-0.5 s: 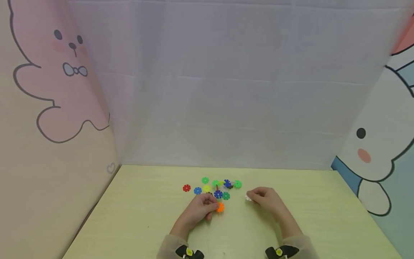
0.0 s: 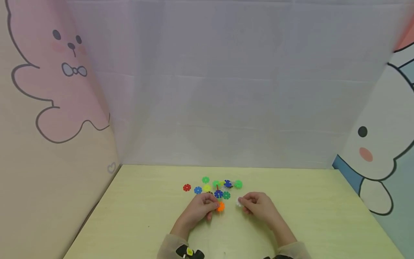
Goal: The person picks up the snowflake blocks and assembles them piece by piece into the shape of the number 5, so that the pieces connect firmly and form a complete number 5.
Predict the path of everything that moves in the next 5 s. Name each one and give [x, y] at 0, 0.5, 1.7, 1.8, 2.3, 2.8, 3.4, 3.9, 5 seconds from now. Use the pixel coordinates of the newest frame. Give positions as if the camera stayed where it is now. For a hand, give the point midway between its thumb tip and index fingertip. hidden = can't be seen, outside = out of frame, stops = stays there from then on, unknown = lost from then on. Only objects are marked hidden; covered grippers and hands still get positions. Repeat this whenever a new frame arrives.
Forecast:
orange snowflake block: [221, 206] [221, 207] [221, 208] [221, 208] [221, 208] [220, 208] [220, 209] [220, 208] [212, 202]
white snowflake block: [239, 203] [234, 207] [231, 207] [230, 207] [231, 207] [229, 208] [226, 207] [226, 207] [219, 202]
left hand: [218, 205] [218, 205] [219, 206] [219, 206] [219, 206] [218, 207] [218, 206] [218, 205] [210, 200]
right hand: [238, 202] [234, 208] [228, 210] [228, 210] [228, 210] [226, 211] [224, 214] [224, 211] [225, 196]

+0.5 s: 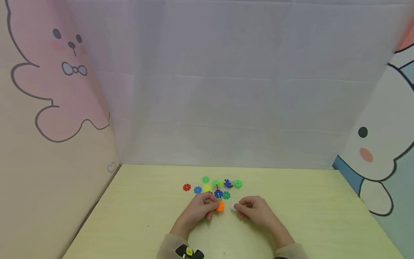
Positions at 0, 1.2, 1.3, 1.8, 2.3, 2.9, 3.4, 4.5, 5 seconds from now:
orange snowflake block: [221, 207] [221, 208] [220, 208] [221, 208] [220, 208] [220, 209] [220, 208] [212, 202] [213, 203]
white snowflake block: [234, 207] [231, 207] [230, 207] [230, 207] [228, 208] [225, 207] [226, 207] [218, 202] [220, 203]
left hand: [218, 205] [218, 206] [218, 206] [218, 206] [218, 207] [218, 206] [218, 205] [210, 200] [211, 201]
right hand: [234, 208] [228, 210] [228, 210] [228, 210] [226, 211] [224, 214] [224, 211] [224, 196] [226, 202]

